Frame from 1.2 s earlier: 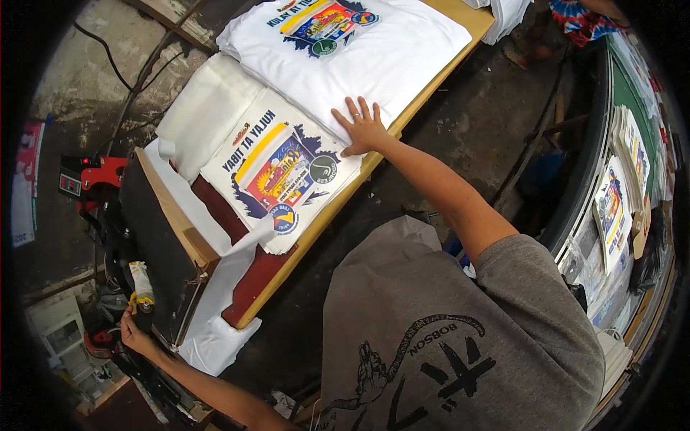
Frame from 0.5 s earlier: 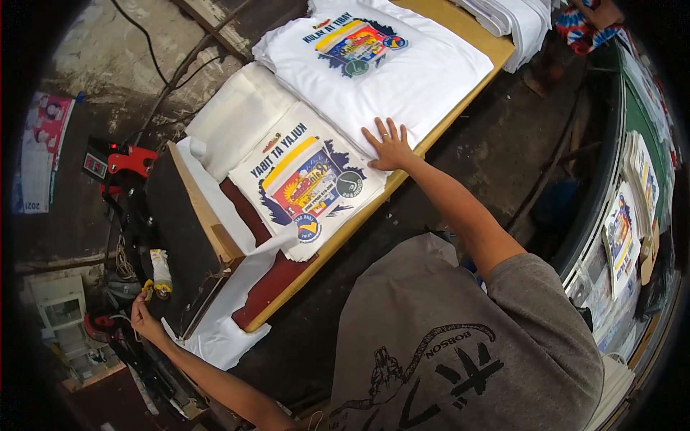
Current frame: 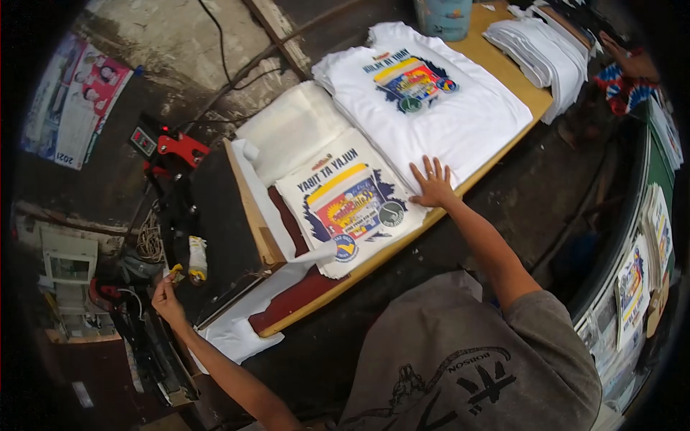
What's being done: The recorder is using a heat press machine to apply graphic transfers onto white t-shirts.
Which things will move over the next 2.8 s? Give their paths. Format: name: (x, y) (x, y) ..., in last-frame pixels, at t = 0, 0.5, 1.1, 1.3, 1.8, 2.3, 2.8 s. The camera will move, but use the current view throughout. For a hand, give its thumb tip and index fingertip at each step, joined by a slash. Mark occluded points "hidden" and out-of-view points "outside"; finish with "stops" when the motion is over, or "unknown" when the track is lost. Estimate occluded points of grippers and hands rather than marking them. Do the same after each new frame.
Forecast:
left hand: (166, 279)/(171, 276) (171, 273)/(177, 271) (176, 270)/(180, 267) stops

